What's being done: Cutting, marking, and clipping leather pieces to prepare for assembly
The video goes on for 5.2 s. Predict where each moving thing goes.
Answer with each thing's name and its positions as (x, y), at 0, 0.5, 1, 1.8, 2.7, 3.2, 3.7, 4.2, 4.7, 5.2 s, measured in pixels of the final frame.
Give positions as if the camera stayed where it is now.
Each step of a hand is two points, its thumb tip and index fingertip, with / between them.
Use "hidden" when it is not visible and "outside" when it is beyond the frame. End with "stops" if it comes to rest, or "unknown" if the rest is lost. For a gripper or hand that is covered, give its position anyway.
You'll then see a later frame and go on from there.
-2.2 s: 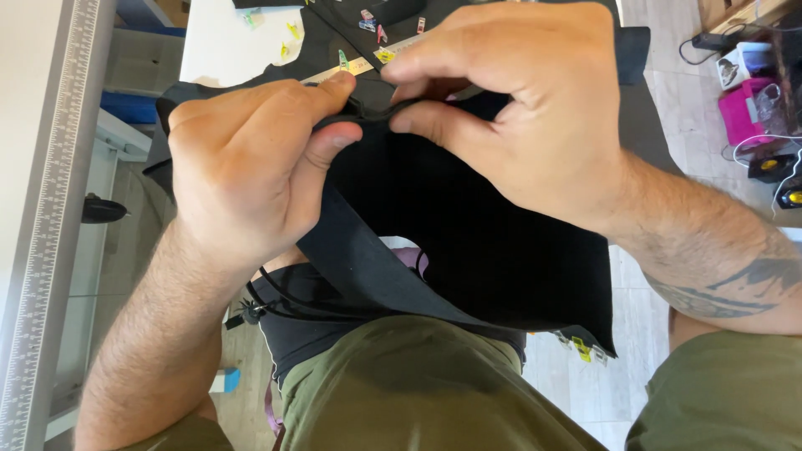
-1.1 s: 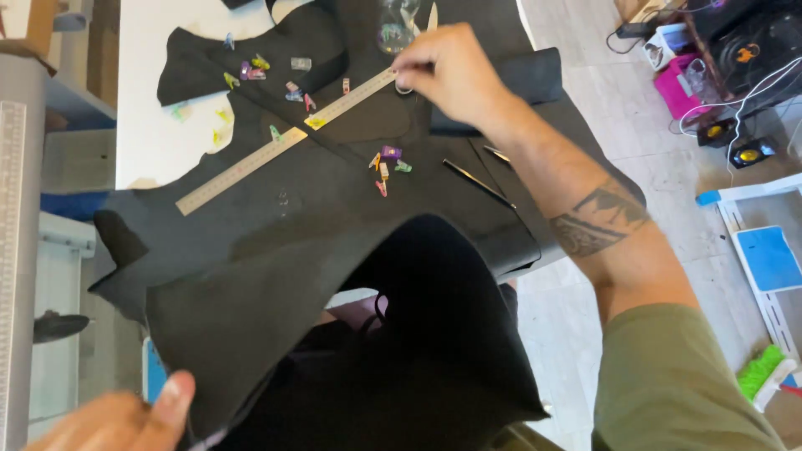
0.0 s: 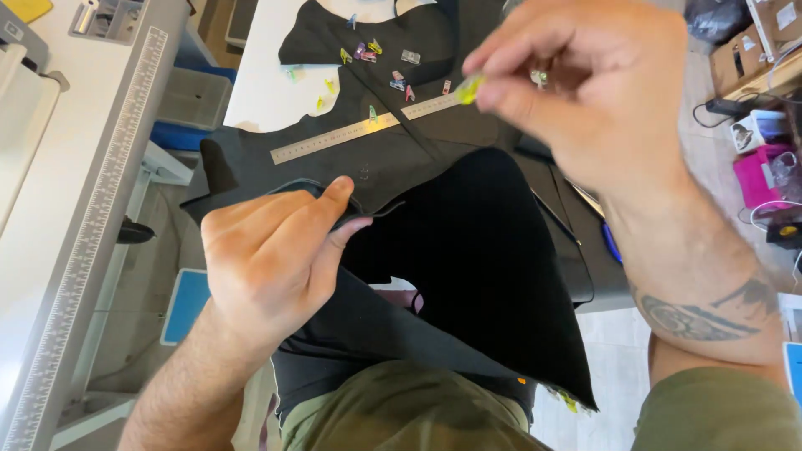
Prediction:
black leather piece with clipped seam: (445, 269) (452, 315) (465, 299) (439, 281) (429, 338) (440, 322) (441, 327) (434, 315) (421, 329) (390, 365)
yellow sewing clip: (469, 89) (379, 239) (366, 258) (372, 212) hidden hidden hidden hidden hidden hidden
pink sewing clip: (446, 88) (446, 88) (446, 88) hidden (313, 245) (333, 216) (342, 211) (351, 207) (337, 228) (347, 285)
left hand: (361, 205)/(343, 195) (362, 214)/(343, 198) (341, 261)/(316, 235) (321, 238)/(311, 227) (318, 227)/(318, 232) (324, 220)/(321, 224) (334, 237)/(322, 216) (307, 224)/(302, 228) (298, 239)/(299, 247) (317, 289)/(310, 294)
right hand: (475, 82)/(488, 80) (378, 204)/(429, 235) unknown

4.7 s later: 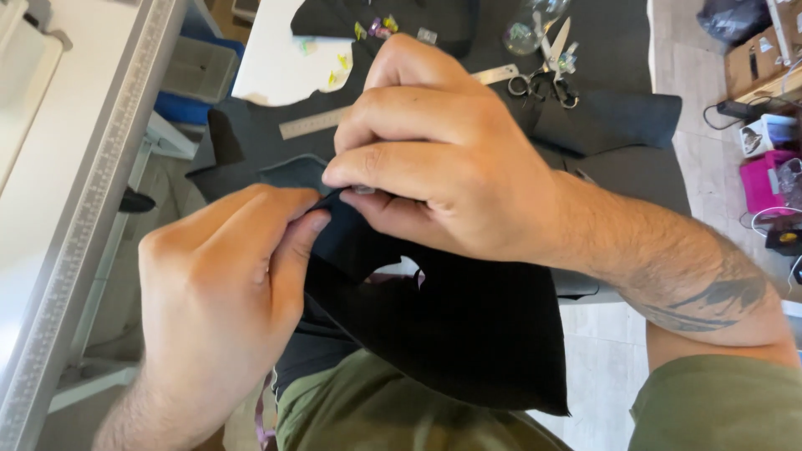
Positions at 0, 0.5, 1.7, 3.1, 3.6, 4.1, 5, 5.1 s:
black leather piece with clipped seam: (439, 301) (402, 338) (388, 302) (408, 300) (415, 296) (403, 297) (393, 306) (391, 310)
yellow sewing clip: hidden hidden hidden (404, 254) (394, 238) (405, 221) (374, 211) (379, 207)
pink sewing clip: (362, 189) (374, 231) (408, 243) (379, 259) (363, 246) (389, 221) (363, 209) (365, 205)
purple sewing clip: (488, 144) (488, 144) (488, 144) hidden (486, 139) (398, 162) (300, 238) (308, 234)
left hand: (314, 204)/(315, 213) (330, 258)/(322, 262) (312, 254)/(322, 262) (343, 265)/(337, 275) (335, 248)/(328, 264) (343, 237)/(341, 243) (312, 232)/(302, 244) (318, 229)/(307, 240)
right hand: (329, 172)/(334, 172) (331, 258)/(341, 243) (353, 248)/(370, 233) (429, 222)/(425, 159) (482, 145)/(488, 139) (421, 124)/(405, 124) (377, 230)/(416, 205) (380, 253)/(427, 240)

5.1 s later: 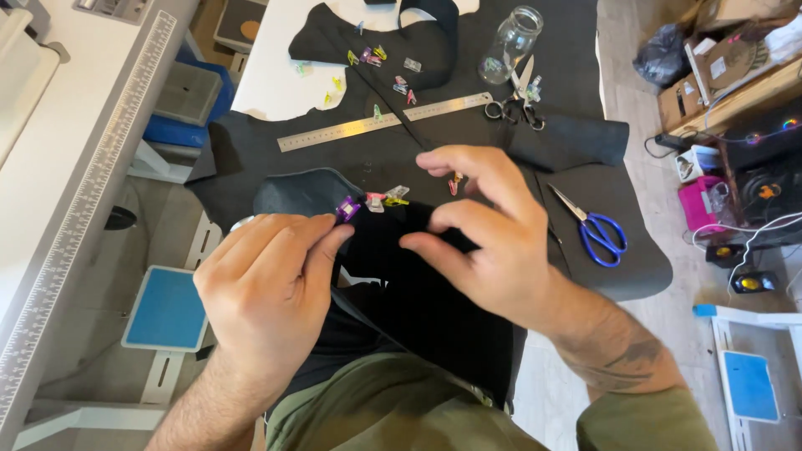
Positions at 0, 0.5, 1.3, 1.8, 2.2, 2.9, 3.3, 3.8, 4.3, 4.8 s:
black leather piece with clipped seam: (407, 288) (437, 305) (426, 287) (432, 275) (429, 288) (437, 300) (453, 316) (477, 350) (470, 352) (450, 329)
yellow sewing clip: (396, 197) (379, 200) (340, 218) (356, 205) (359, 208) (366, 194) (358, 195) (344, 217) hidden hidden
pink sewing clip: (375, 202) (360, 218) (322, 230) (339, 215) (340, 217) (352, 211) (342, 217) (322, 243) hidden hidden
purple sewing clip: (347, 209) (337, 233) (320, 243) (335, 226) (329, 227) (342, 228) (334, 243) (319, 277) hidden hidden
green sewing clip: (475, 174) (475, 174) (475, 174) (465, 155) (414, 190) (383, 183) (376, 181) (368, 201) hidden hidden
left hand: (341, 217)/(331, 227) (355, 226)/(366, 174) (345, 208)/(351, 209) (366, 203)/(361, 193) (353, 209)/(346, 179) (369, 187)/(356, 177) (375, 198)/(354, 163) (381, 268)/(443, 177) (369, 227)/(417, 189) (362, 208)/(403, 200)
right hand: (403, 231)/(441, 222) (397, 217)/(404, 222) (486, 154)/(484, 151) (460, 156)/(464, 153) (405, 191)/(430, 184) (393, 229)/(399, 211) (397, 222)/(406, 226) (406, 248)/(422, 240) (390, 255)/(395, 237) (393, 270)/(408, 255)

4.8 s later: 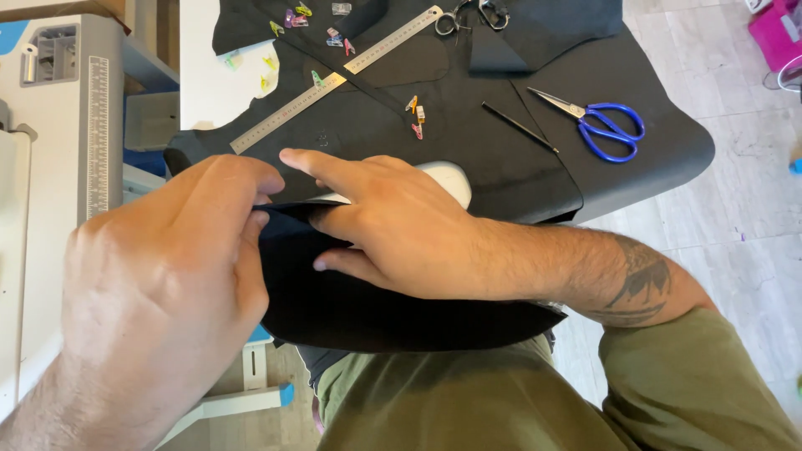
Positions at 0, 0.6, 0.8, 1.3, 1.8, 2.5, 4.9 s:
black leather piece with clipped seam: (382, 301) (382, 302) (391, 307) (393, 301) (390, 278) (415, 280) (713, 342)
orange sewing clip: (420, 114) (420, 114) (420, 114) (420, 114) (415, 117) (494, 97) hidden
left hand: (228, 215)/(269, 192) (223, 209)/(280, 178) (232, 214)/(296, 181) (248, 236)/(306, 210) (239, 237)/(295, 209) (272, 240)/(319, 207) (634, 62)/(661, 55)
right hand: (314, 257)/(336, 234) (349, 224)/(360, 223) (319, 231)/(331, 213) (348, 235)/(352, 225) (419, 120)/(411, 111) (493, 86)/(480, 77) outside

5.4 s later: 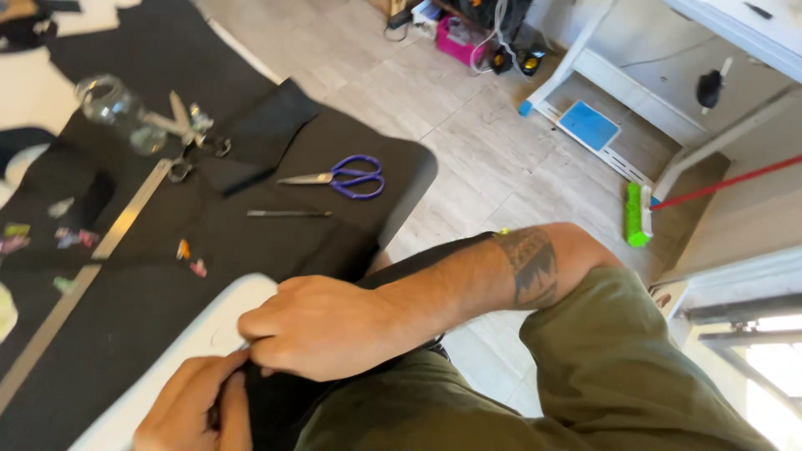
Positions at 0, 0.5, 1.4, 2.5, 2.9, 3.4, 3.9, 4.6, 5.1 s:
black leather piece with clipped seam: (345, 363) (297, 344) (256, 369) (255, 368) (257, 365) (270, 348) (268, 346) (268, 358) (270, 361)
purple sewing clip: hidden (223, 437) (208, 449) hidden hidden hidden hidden hidden hidden
green sewing clip: hidden (225, 398) (210, 416) hidden hidden hidden hidden hidden hidden
orange sewing clip: hidden hidden hidden hidden hidden hidden (201, 324) (203, 364) (219, 371)
left hand: (228, 373)/(252, 359) (240, 386)/(227, 354) (224, 408)/(218, 389) (220, 392)/(208, 417) (218, 387)/(209, 412) (214, 383)/(208, 405) (210, 379)/(210, 393) (203, 379)/(205, 395) (210, 381)/(210, 399)
right hand: (259, 372)/(280, 353) (257, 369)/(286, 358) (236, 377)/(255, 371) (231, 373)/(259, 371) (232, 373)/(259, 369) (269, 284)/(232, 317) (208, 344)/(212, 321) (208, 364)/(207, 339) (221, 365)/(224, 339)

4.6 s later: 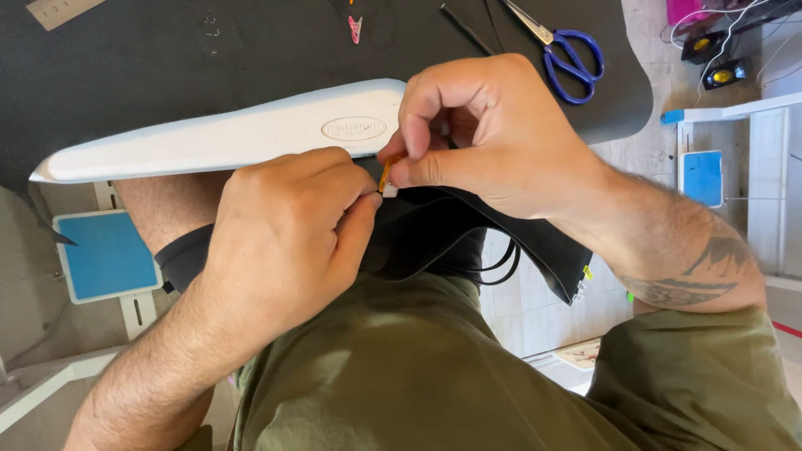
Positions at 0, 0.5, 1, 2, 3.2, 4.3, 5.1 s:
black leather piece with clipped seam: (451, 225) (447, 229) (434, 238) (428, 243) (464, 213) (544, 208) (523, 201)
orange sewing clip: (387, 179) (387, 197) (375, 204) (366, 212) (360, 189) hidden hidden
left hand: (363, 191)/(354, 209) (367, 198)/(353, 216) (354, 202)/(336, 227) (342, 226)/(334, 210) (337, 209)/(336, 196) (357, 192)/(391, 214) (371, 191)/(384, 187)
right hand: (386, 181)/(420, 157) (385, 188)/(426, 167) (369, 187)/(418, 187) (362, 198)/(411, 192) (387, 228)/(403, 193) (406, 204)/(412, 212) (416, 206)/(443, 224)

